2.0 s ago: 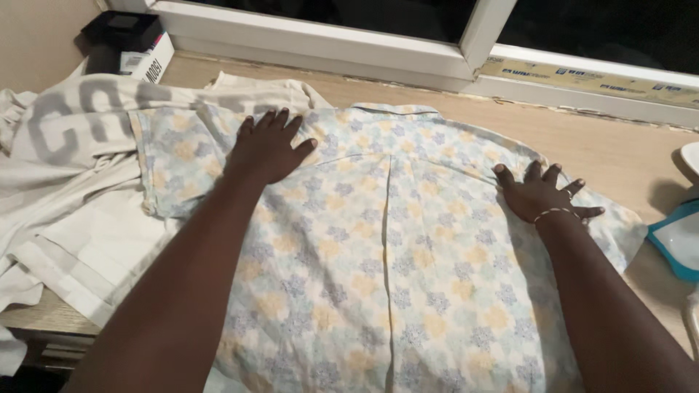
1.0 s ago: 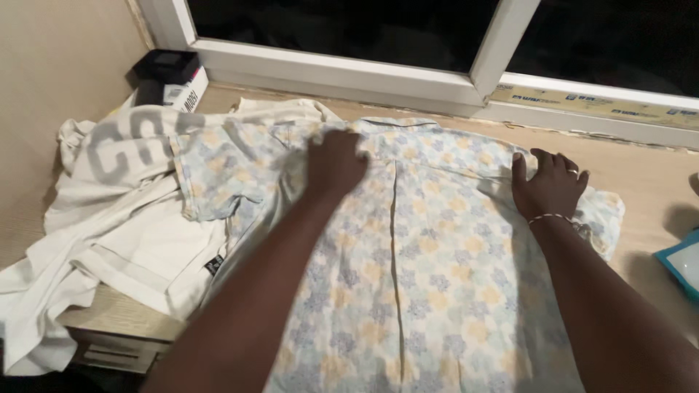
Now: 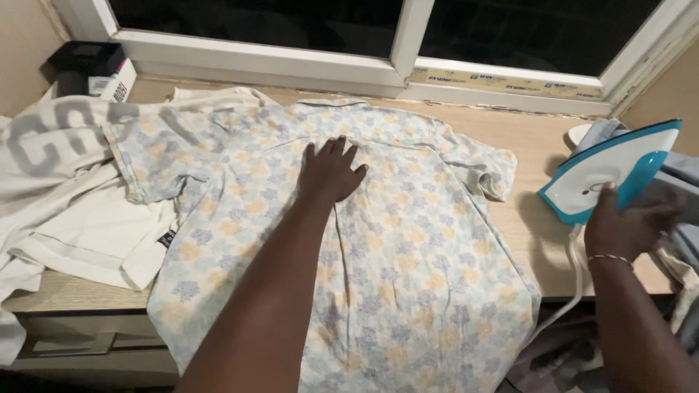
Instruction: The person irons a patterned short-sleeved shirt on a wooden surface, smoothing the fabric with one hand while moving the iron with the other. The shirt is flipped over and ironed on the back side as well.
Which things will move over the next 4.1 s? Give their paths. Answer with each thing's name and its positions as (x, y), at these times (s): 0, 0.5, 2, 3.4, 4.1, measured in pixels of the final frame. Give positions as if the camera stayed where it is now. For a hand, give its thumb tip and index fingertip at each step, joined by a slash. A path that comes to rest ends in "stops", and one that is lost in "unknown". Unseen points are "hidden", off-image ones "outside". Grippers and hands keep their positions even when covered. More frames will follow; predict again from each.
floral patterned short-sleeved shirt: (344, 240) (344, 236) (337, 223) (335, 218) (334, 218)
blue and white iron: (606, 175) (588, 158) (407, 156) (416, 147) (424, 161)
left hand: (363, 168)/(352, 146) (362, 165)/(351, 143) (360, 152)/(351, 140) (361, 151)/(349, 130) (358, 150)/(348, 128)
right hand: (605, 196)/(661, 200) (599, 135)/(626, 124) (406, 134)/(407, 126) (412, 118)/(415, 118) (428, 136)/(428, 136)

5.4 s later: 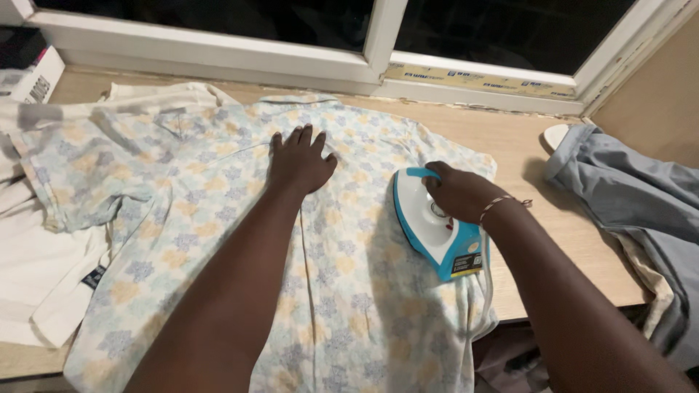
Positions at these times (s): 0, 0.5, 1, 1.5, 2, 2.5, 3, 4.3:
floral patterned short-sleeved shirt: (306, 240) (306, 236) (303, 237) (304, 239) (308, 244) (307, 254) (309, 255) (315, 262)
blue and white iron: (439, 224) (424, 187) (420, 184) (440, 218) (444, 227) (439, 218) (454, 248) (406, 213)
left hand: (332, 157)/(321, 133) (332, 159)/(325, 139) (330, 159)/(324, 141) (332, 158)/(325, 138) (341, 164)/(340, 144) (323, 197)/(314, 169) stops
right hand: (429, 180)/(429, 168) (416, 148)/(419, 139) (409, 143)/(415, 135) (429, 177)/(430, 165) (433, 187)/(433, 172) (426, 179)/(428, 168) (441, 209)/(438, 191) (386, 176)/(388, 162)

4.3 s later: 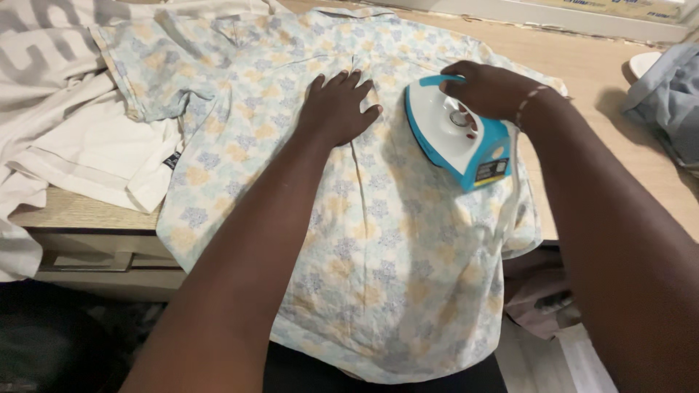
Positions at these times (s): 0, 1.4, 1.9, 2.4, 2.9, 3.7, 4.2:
floral patterned short-sleeved shirt: (357, 175) (357, 176) (358, 177) (345, 172) (338, 166) (336, 169) (326, 167)
blue and white iron: (457, 131) (425, 112) (429, 114) (418, 108) (409, 106) (326, 111) (297, 102)
left hand: (374, 108)/(366, 80) (350, 102)/(348, 86) (349, 101)/(346, 90) (274, 101)/(268, 78) (254, 100)/(240, 70) (218, 63)/(220, 57) (149, 17)/(194, 22)
right hand: (443, 86)/(445, 74) (422, 72)/(406, 65) (426, 80)/(403, 74) (404, 75)/(389, 63) (382, 62)/(385, 54) (295, 79)/(301, 64) (262, 74)/(264, 56)

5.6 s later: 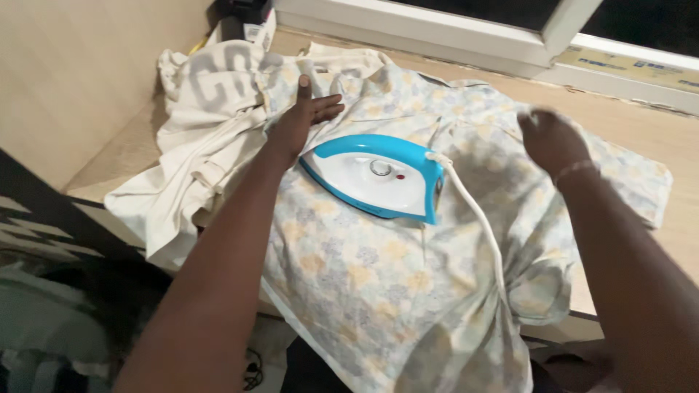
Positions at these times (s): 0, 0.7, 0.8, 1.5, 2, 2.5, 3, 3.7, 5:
floral patterned short-sleeved shirt: (410, 227) (431, 205) (432, 198) (443, 192) (466, 217) (466, 219) (466, 228) (464, 230) (432, 216)
blue and white iron: (375, 178) (375, 178) (375, 178) (375, 178) (375, 178) (375, 178) (375, 178) (375, 178) (418, 156)
left hand: (301, 83)/(339, 100) (364, 78)/(375, 102) (367, 76)/(378, 99) (349, 60)/(364, 79) (376, 178)/(362, 153) (382, 180)/(367, 161) (378, 177)/(362, 168) (375, 178)/(361, 171) (323, 129)/(325, 115)
right hand: (515, 118)/(527, 112) (524, 135)/(541, 112) (524, 130)/(541, 108) (586, 191)/(605, 189) (628, 295)/(614, 282) (595, 305)/(589, 285) (649, 338)/(673, 329) (614, 322)/(608, 298) (417, 124)/(428, 103)

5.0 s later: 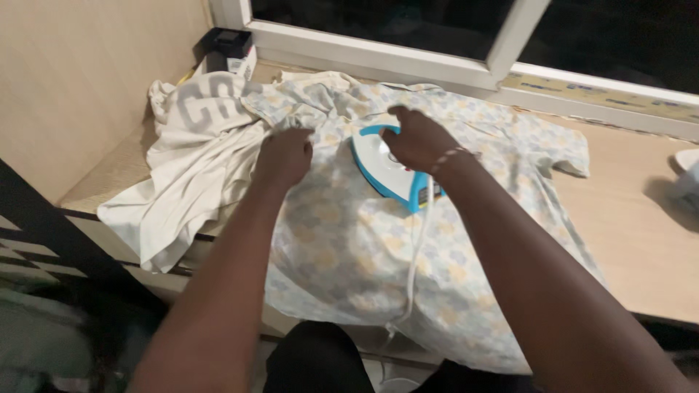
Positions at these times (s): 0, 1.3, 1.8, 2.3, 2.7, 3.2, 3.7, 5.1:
floral patterned short-sleeved shirt: (410, 216) (423, 223) (426, 220) (428, 222) (421, 216) (434, 212) (420, 209) (411, 211)
blue and white iron: (393, 164) (359, 185) (355, 198) (382, 197) (393, 185) (398, 177) (411, 190) (477, 201)
left hand: (309, 142)/(310, 132) (291, 144)/(302, 131) (293, 144)/(303, 131) (292, 146)/(305, 132) (291, 147)/(304, 135) (342, 127)/(347, 119) (354, 159)/(352, 149) (351, 158)/(351, 144)
right hand: (391, 133)/(399, 116) (357, 169)/(341, 148) (354, 185)/(339, 162) (380, 180)/(367, 157) (383, 157)/(386, 140) (390, 148)/(395, 131) (405, 154)/(417, 142) (480, 170)/(493, 160)

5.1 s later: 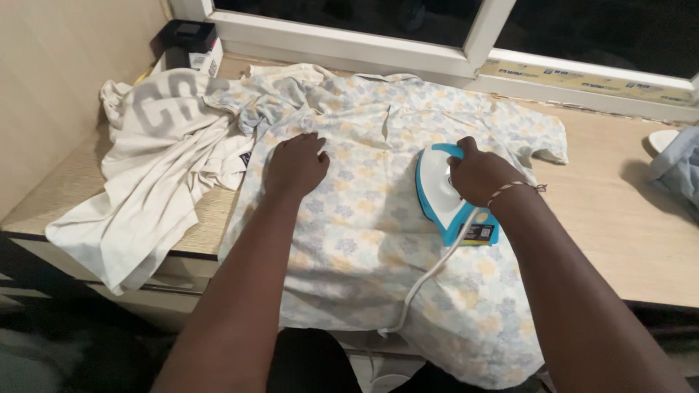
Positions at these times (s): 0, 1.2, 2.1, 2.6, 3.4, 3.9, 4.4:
floral patterned short-sleeved shirt: (388, 207) (392, 208) (378, 192) (371, 177) (376, 183) stops
blue and white iron: (453, 194) (534, 230) (509, 172) (509, 172) (520, 160) (556, 182) (567, 207)
left hand: (323, 155)/(322, 141) (323, 157)/(322, 142) (331, 121)/(314, 98) (328, 108)/(312, 86) (446, 149)/(446, 133) stops
right hand: (454, 162)/(467, 151) (541, 213)/(550, 195) (500, 139)/(493, 126) (491, 140)/(483, 113) (509, 136)/(505, 122) (538, 158)/(530, 144) (546, 183)/(533, 163)

